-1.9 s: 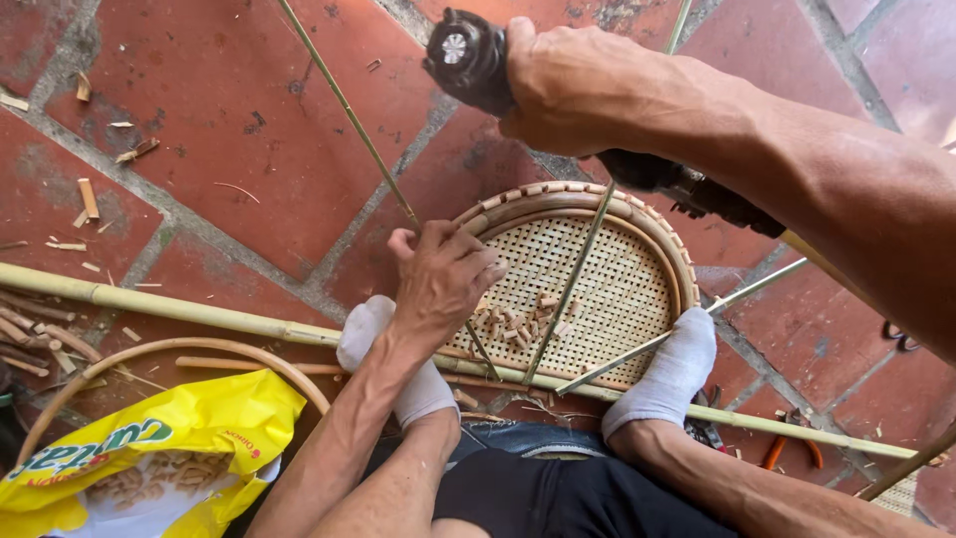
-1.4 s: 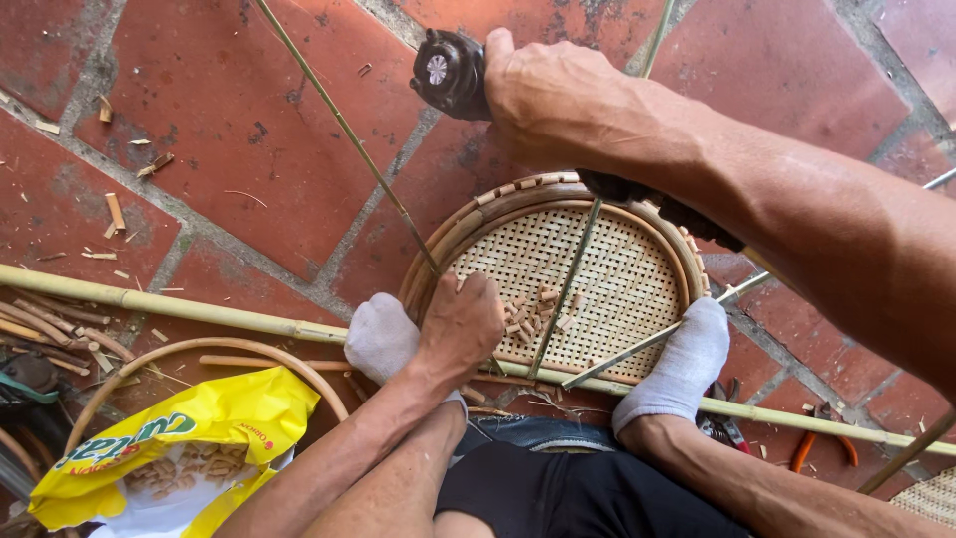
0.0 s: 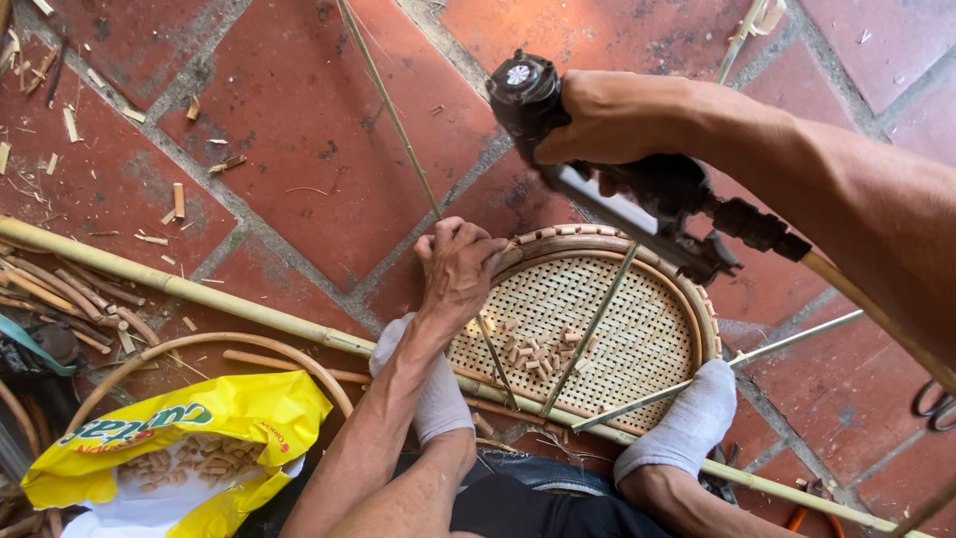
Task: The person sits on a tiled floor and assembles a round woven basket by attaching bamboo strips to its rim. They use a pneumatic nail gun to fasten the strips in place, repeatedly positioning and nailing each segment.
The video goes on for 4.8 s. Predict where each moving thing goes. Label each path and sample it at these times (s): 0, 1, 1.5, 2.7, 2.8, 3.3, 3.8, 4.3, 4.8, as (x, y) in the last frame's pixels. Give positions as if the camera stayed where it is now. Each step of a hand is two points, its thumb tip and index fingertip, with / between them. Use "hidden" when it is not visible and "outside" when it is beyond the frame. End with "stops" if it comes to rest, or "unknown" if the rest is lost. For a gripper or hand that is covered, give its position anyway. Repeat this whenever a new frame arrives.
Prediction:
black pneumatic nail gun: (612, 172) (553, 182) (627, 163) (692, 213) (692, 212) (688, 208) (554, 197) (520, 200) (517, 199)
left hand: (504, 254)/(503, 245) (508, 259)/(499, 254) (484, 282)/(482, 270) (492, 261)/(486, 257) stops
right hand: (539, 154)/(583, 148) (476, 172)/(508, 187) (553, 146)/(588, 101) (637, 183)/(672, 133) (634, 185)/(669, 135) (622, 179)/(657, 128) (475, 188)/(505, 176) (450, 195)/(494, 198) (444, 199)/(479, 204)

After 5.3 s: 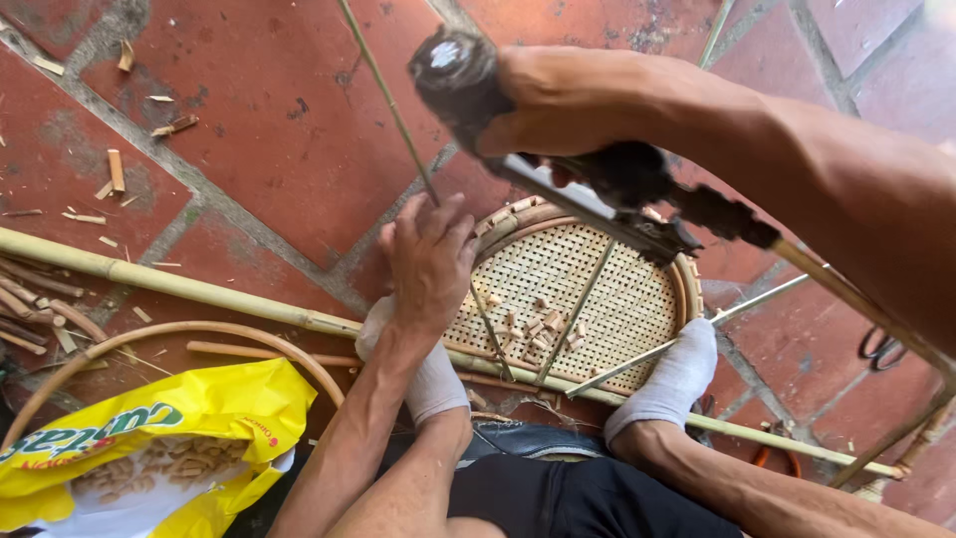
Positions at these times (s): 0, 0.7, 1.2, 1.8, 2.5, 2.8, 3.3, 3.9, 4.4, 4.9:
black pneumatic nail gun: (556, 157) (620, 201) (642, 184) (629, 193) (551, 202) (489, 212) (480, 212) (487, 194) (492, 194) (654, 223)
small rattan peg: hidden hidden (467, 270) (457, 245) (459, 254) hidden hidden hidden hidden hidden
left hand: (479, 244)/(473, 227) (543, 320)/(551, 313) (469, 271)/(464, 273) (452, 256)/(452, 251) (456, 260)/(456, 256) (460, 258)/(454, 253) (460, 260)/(454, 255) (464, 262)/(456, 257) (456, 269)/(454, 264) (532, 337)/(525, 344)
right hand: (497, 143)/(515, 139) (588, 172)/(607, 128) (575, 171)/(611, 113) (573, 178)/(605, 128) (474, 200)/(488, 165) (408, 210)/(433, 214) (410, 209)/(453, 209) (414, 199)/(453, 199) (408, 192)/(461, 197) (599, 212)/(627, 156)

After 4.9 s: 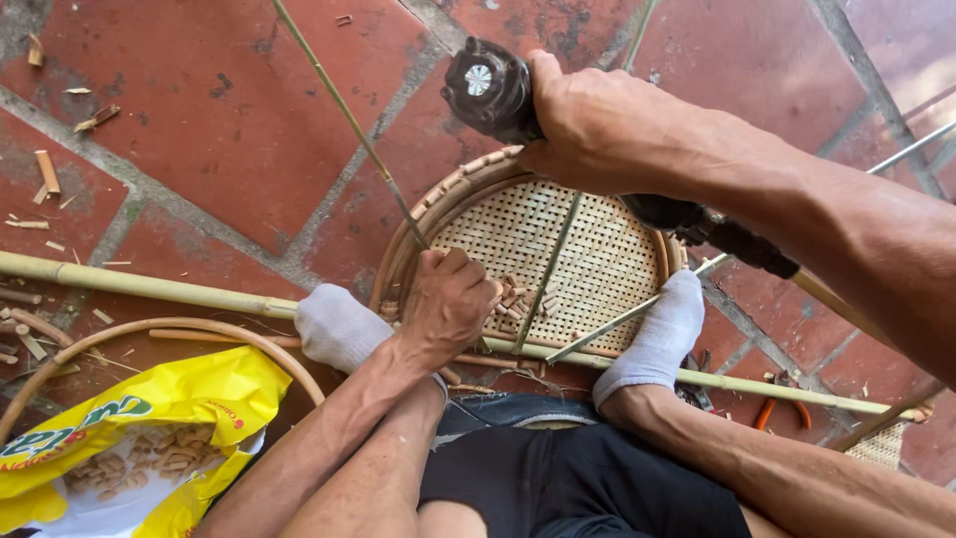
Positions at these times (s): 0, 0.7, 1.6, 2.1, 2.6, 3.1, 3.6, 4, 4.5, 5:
black pneumatic nail gun: (590, 157) (577, 144) (458, 144) (474, 146) (430, 155) (376, 180) (375, 184) (513, 87) (580, 117) (598, 87)
small rattan peg: hidden hidden (394, 228) (406, 227) (413, 221) hidden hidden hidden hidden hidden
left hand: (489, 292)/(482, 301) (495, 246)/(483, 261) (390, 233)/(391, 225) (400, 232)/(401, 225) (406, 231)/(405, 224) (414, 232)/(411, 233) (414, 234)/(412, 239) (378, 251)/(374, 242) (485, 278)/(480, 283) (397, 232)/(393, 228)
right hand: (530, 150)/(556, 86) (517, 130)/(548, 78) (391, 144)/(424, 93) (400, 146)/(422, 89) (341, 163)/(373, 121) (296, 203)/(349, 193) (300, 206)/(348, 190) (436, 73)/outside (507, 111)/(536, 30) (538, 80)/(578, 14)

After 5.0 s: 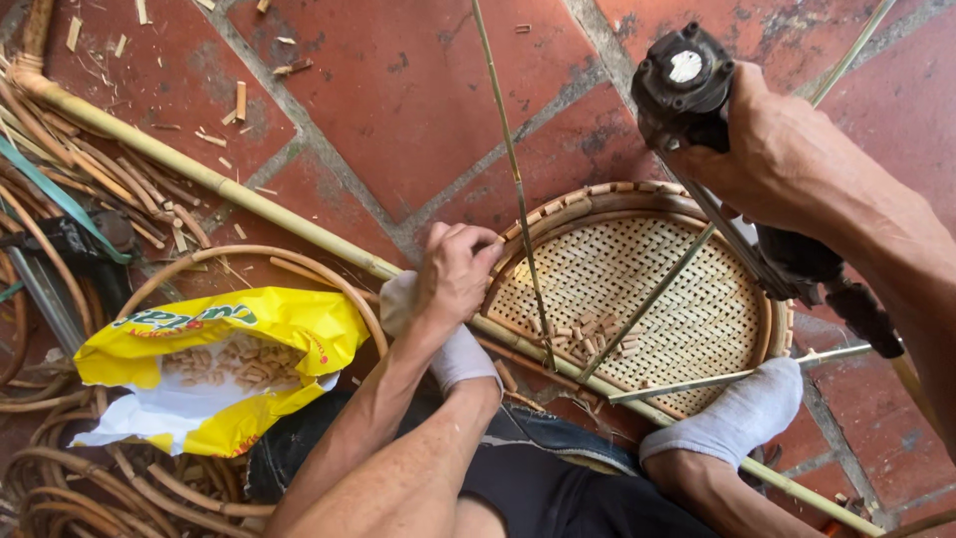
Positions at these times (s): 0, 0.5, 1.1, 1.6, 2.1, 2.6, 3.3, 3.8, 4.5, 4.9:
black pneumatic nail gun: (735, 176) (725, 176) (714, 170) (510, 215) (494, 220) (493, 222) (494, 223) (494, 225) (575, 173) (666, 179)
left hand: (496, 249)/(492, 244) (497, 253)/(495, 246) (497, 252)/(498, 247) (507, 256)/(505, 257) (512, 253)/(507, 260) (515, 264)/(510, 264) (511, 263)/(511, 264) (511, 262)/(512, 267) (519, 284)/(516, 280) (609, 333)/(602, 327)
right hand: (679, 155)/(735, 106) (672, 158)/(729, 107) (662, 148)/(711, 97) (429, 214)/(478, 211) (429, 222)/(472, 222) (432, 226)/(474, 221) (433, 225)/(471, 212) (437, 224)/(477, 217) (523, 170)/(556, 119) (605, 158)/(642, 101)

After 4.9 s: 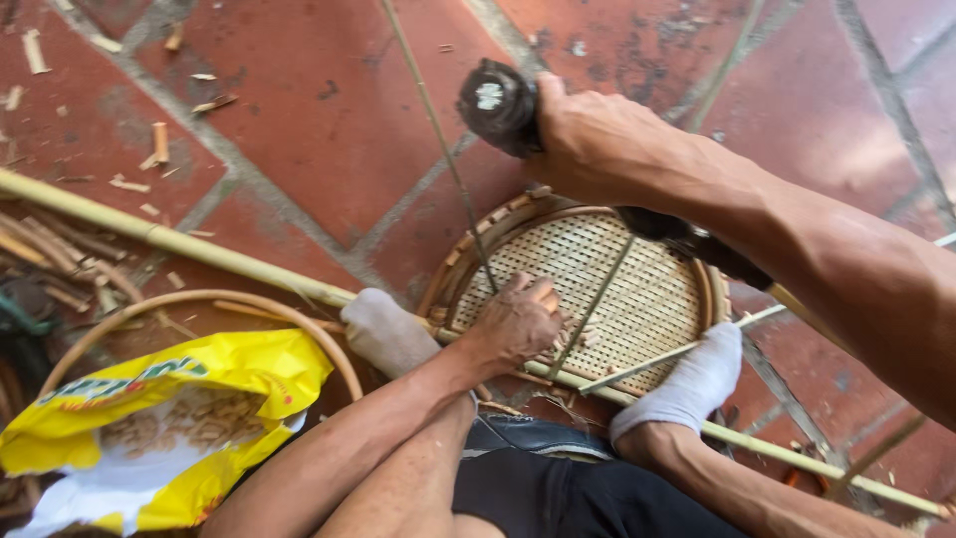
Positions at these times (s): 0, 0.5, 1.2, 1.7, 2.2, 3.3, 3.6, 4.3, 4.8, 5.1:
black pneumatic nail gun: (590, 172) (610, 155) (611, 156) (580, 150) (460, 236) (501, 191) (603, 180) (630, 167) (610, 122) (596, 117)
small rattan peg: (550, 302) (508, 288) (455, 271) (455, 267) hidden hidden hidden hidden hidden hidden
left hand: (560, 323)/(553, 318) (465, 269)/(458, 280) (452, 275)/(449, 269) (453, 274)/(449, 266) (465, 270)/(456, 271) (469, 278)/(462, 285) (514, 320)/(511, 323) (446, 278)/(435, 274) stops
right hand: (533, 158)/(558, 101) (563, 144)/(600, 87) (559, 144)/(601, 91) (518, 142)/(553, 91) (387, 248)/(420, 231) (440, 185)/(456, 128) (549, 177)/(572, 108) (583, 153)/(621, 94) (556, 97)/(587, 35) (546, 104)/(581, 49)

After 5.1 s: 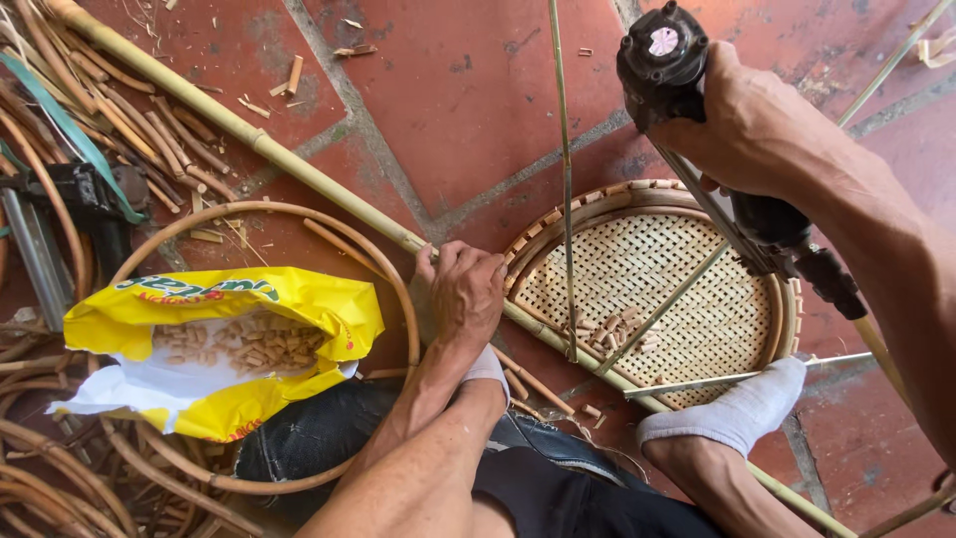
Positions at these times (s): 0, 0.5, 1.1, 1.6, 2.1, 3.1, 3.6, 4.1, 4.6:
black pneumatic nail gun: (714, 152) (649, 168) (533, 231) (520, 235) (695, 198) (777, 205) (744, 199) (674, 192) (535, 247)
left hand: (504, 266)/(502, 257) (508, 264)/(508, 258) (519, 262)/(513, 263) (518, 272)/(514, 268) (571, 306)/(571, 308) (505, 291)/(497, 286) (508, 293)/(504, 280) stops
right hand: (669, 127)/(717, 84) (579, 155)/(600, 111) (466, 232)/(496, 226) (458, 239)/(482, 239) (640, 176)/(684, 126) (728, 177)/(767, 113) (692, 176)/(746, 122) (609, 183)/(635, 130) (465, 240)/(503, 243)

